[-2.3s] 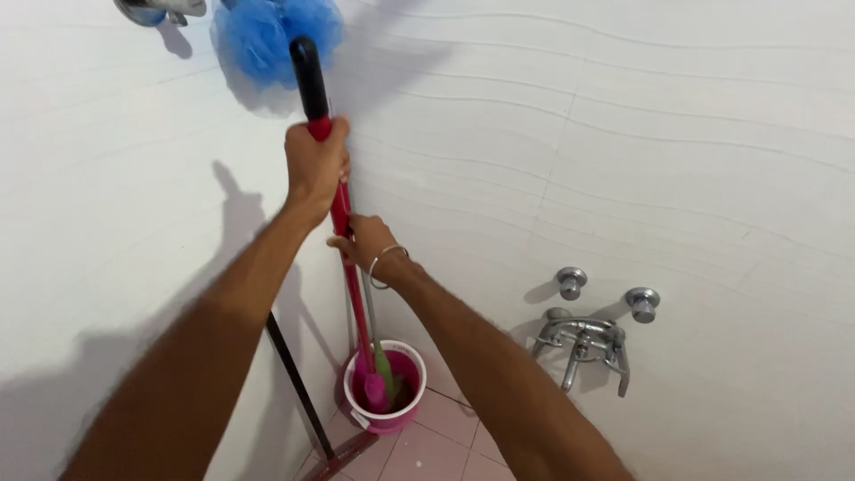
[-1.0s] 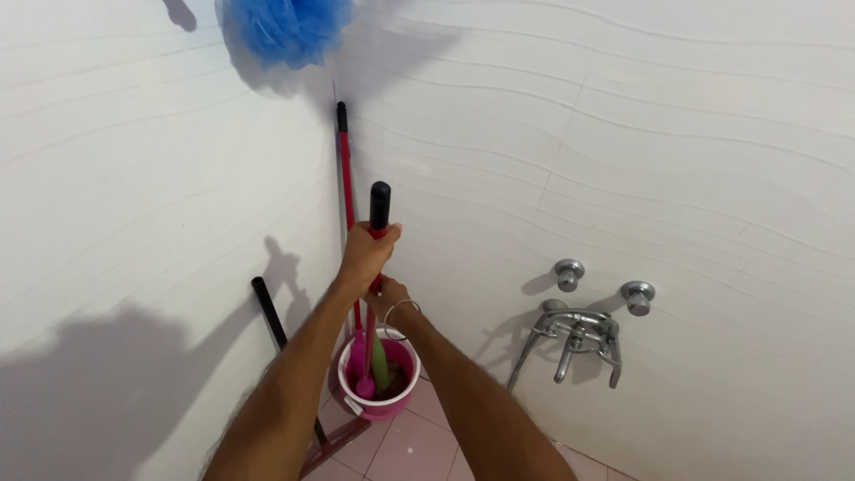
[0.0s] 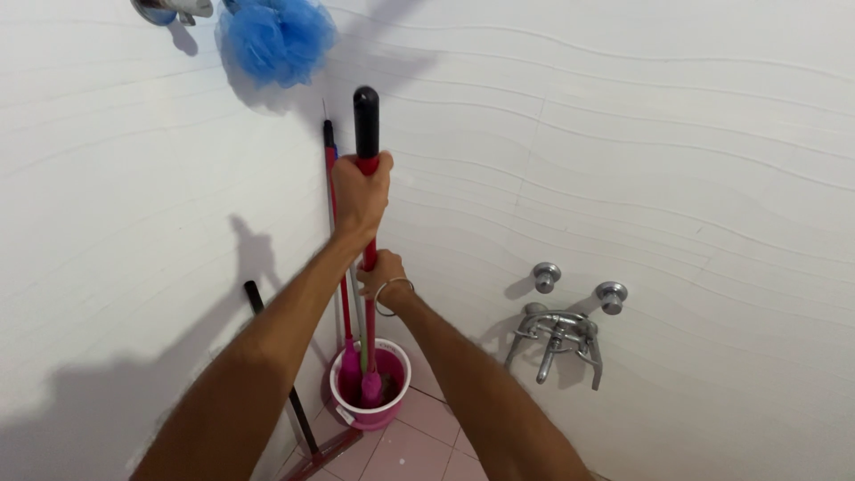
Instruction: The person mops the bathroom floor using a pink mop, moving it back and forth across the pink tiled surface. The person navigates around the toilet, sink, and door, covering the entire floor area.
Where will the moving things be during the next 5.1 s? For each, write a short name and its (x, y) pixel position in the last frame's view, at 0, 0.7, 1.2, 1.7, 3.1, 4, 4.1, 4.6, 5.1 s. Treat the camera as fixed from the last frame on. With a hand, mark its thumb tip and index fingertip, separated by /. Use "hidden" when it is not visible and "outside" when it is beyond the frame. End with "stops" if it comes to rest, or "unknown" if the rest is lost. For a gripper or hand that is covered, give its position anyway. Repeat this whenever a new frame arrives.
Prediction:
pink mop with red handle and black grip: (370, 262) (360, 222) (376, 226) (379, 234) (561, 390) (600, 474) (603, 479) outside outside
left hand: (390, 154)/(383, 186) (374, 84)/(365, 117) (388, 82)/(370, 118) (393, 90)/(371, 130) (625, 294)/(603, 331) (659, 431)/(644, 433) (659, 443)/(647, 441) outside outside
right hand: (357, 274)/(363, 274) (345, 234)/(353, 235) (366, 233)/(374, 235) (374, 238)/(380, 241) (533, 382)/(537, 379) (575, 467)/(588, 455) (581, 477)/(591, 468) outside outside

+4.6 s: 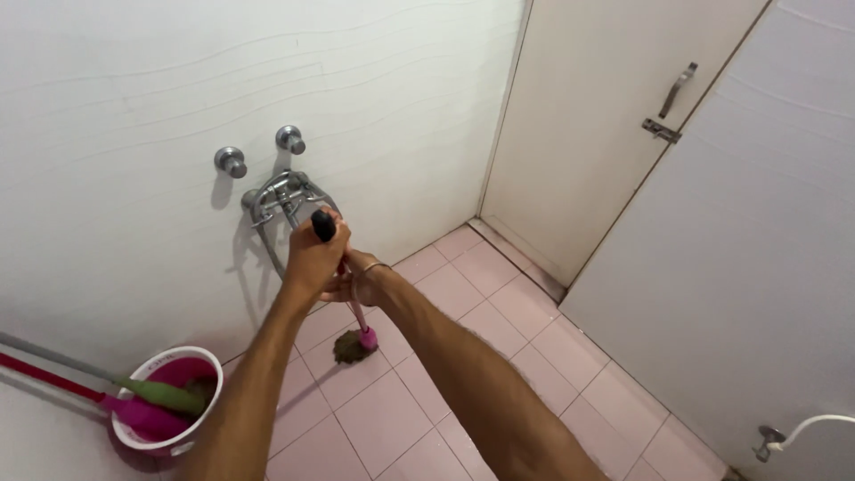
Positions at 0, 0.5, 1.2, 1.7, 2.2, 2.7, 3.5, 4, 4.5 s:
pink mop with red handle and black grip: (343, 273) (365, 290) (365, 295) (338, 318) (316, 367) (325, 370) (345, 362) (331, 333) (331, 312)
left hand: (345, 226)/(344, 229) (373, 248)/(371, 254) (345, 252)/(380, 261) (338, 298)/(340, 317) (316, 351)/(317, 361) (323, 360)/(323, 371) (335, 376)/(344, 385) (318, 346)/(328, 355) (323, 318)/(326, 333)
right hand: (339, 234)/(335, 263) (347, 258)/(350, 286) (345, 275)/(348, 281) (337, 290)/(335, 313) (323, 340)/(316, 348) (336, 346)/(327, 358) (342, 362)/(342, 372) (327, 345)/(320, 350) (330, 316)/(323, 324)

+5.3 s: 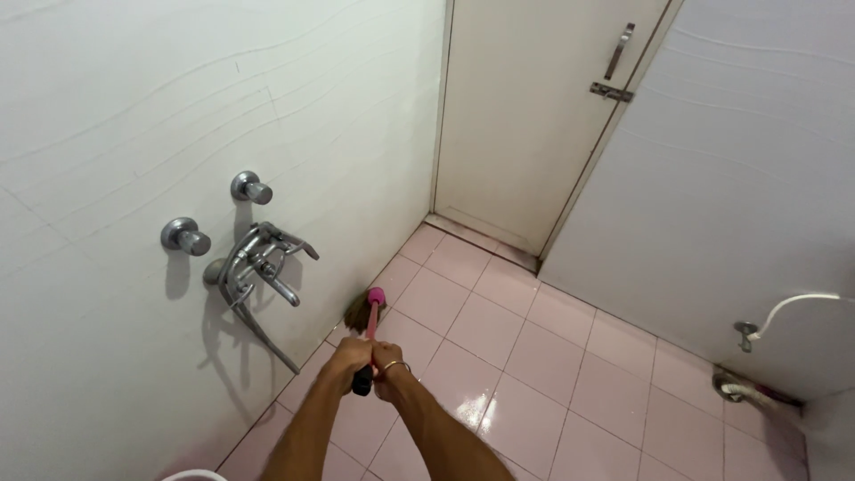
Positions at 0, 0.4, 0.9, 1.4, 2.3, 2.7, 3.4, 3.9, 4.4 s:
pink mop with red handle and black grip: (371, 331) (362, 319) (336, 311) (335, 303) (335, 280) (339, 280) (381, 303) (399, 307) (412, 300)
left hand: (373, 345)/(379, 354) (356, 332)/(363, 343) (327, 324)/(334, 335) (329, 313)/(333, 324) (343, 289)/(338, 298) (345, 292)/(341, 302) (384, 318)/(380, 326) (400, 321)/(398, 327) (411, 312)/(406, 321)
right hand: (371, 340)/(368, 348) (357, 326)/(355, 340) (332, 320)/(325, 328) (331, 307)/(327, 318) (340, 287)/(324, 294) (343, 282)/(330, 290) (384, 294)/(373, 306) (394, 307)/(390, 317) (409, 307)/(403, 316)

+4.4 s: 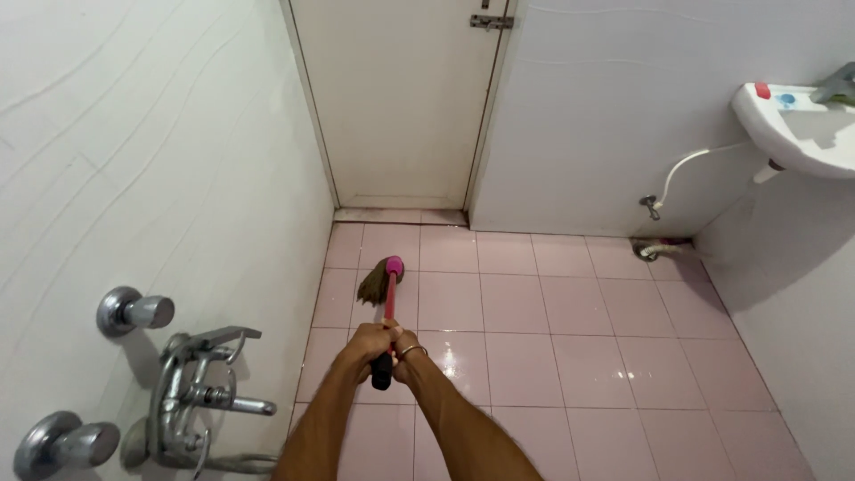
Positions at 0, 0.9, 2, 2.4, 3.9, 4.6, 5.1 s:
pink mop with red handle and black grip: (389, 313) (389, 283) (484, 265) (515, 275) (579, 234) (627, 229) (650, 224)
left hand: (399, 327)/(397, 338) (391, 299)/(390, 312) (483, 281)/(479, 289) (516, 287)/(508, 296) (597, 227)/(593, 234) (644, 225)/(626, 231) (664, 219)/(648, 227)
right hand: (385, 319)/(383, 331) (385, 291)/(382, 304) (480, 268)/(471, 272) (510, 283)/(499, 284) (580, 249)/(577, 242) (617, 251)/(615, 254) (632, 244)/(630, 251)

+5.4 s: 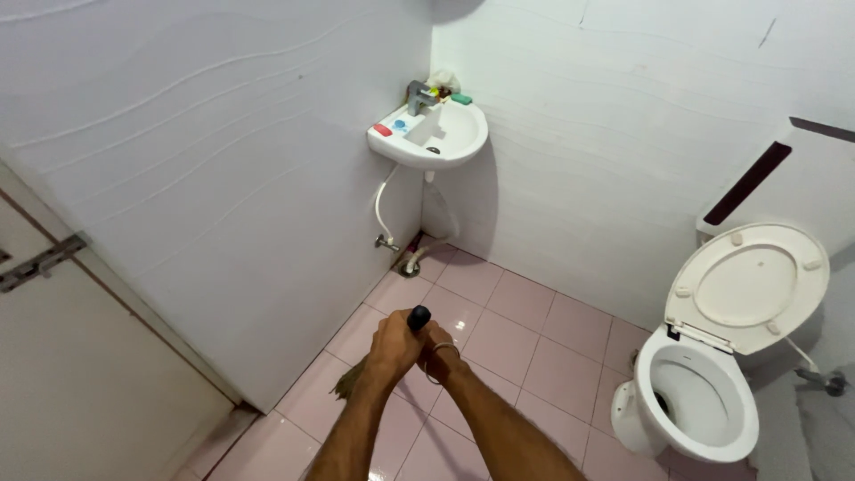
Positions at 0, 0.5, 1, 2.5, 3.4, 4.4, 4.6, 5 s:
pink mop with red handle and black grip: (417, 321) (396, 327) (394, 333) (389, 334) (376, 353) (386, 359) (377, 359) (335, 335)
left hand: (430, 320)/(419, 335) (401, 333)/(398, 345) (396, 338)/(388, 349) (385, 345)/(380, 354) (370, 357)/(365, 367) (375, 368)/(376, 366) (361, 364)/(361, 365) (326, 341)/(324, 348)
right hand: (414, 341)/(416, 347) (399, 349)/(401, 352) (394, 354)/(394, 354) (383, 357)/(390, 357) (373, 372)/(377, 377) (385, 361)/(383, 360) (380, 348)/(376, 350) (339, 342)/(347, 339)

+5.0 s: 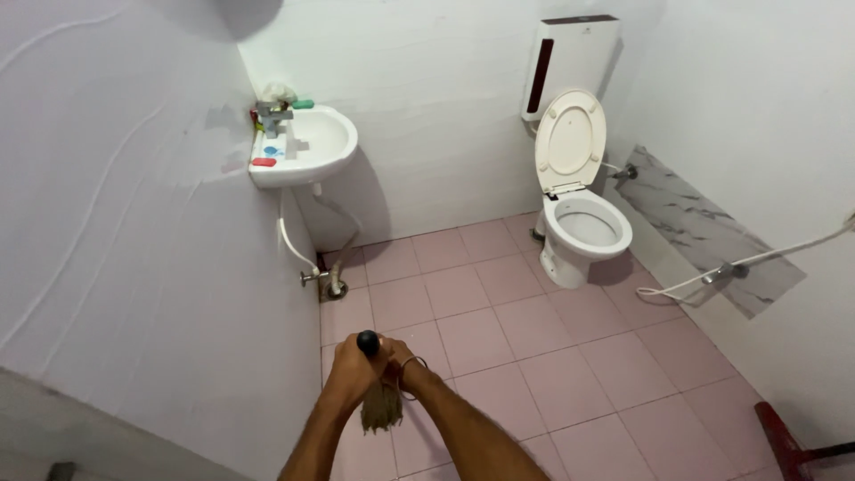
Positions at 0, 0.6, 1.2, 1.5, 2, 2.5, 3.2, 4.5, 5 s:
pink mop with red handle and black grip: (370, 347) (350, 349) (479, 343) (570, 353) (663, 377) (652, 391) (536, 336) (435, 338) (584, 349)
left hand: (387, 342)/(385, 353) (370, 345)/(368, 350) (501, 339)/(502, 353) (604, 357)/(602, 366) (713, 393)/(702, 395) (703, 399)/(686, 406) (545, 346)/(540, 351) (454, 332)/(466, 337) (627, 355)/(639, 348)
right hand: (367, 359)/(368, 354) (357, 346)/(346, 345) (471, 342)/(466, 339) (551, 359)/(554, 355) (643, 372)/(640, 369) (651, 376)/(637, 368) (509, 318)/(504, 314) (436, 344)/(433, 334) (558, 370)/(556, 352)

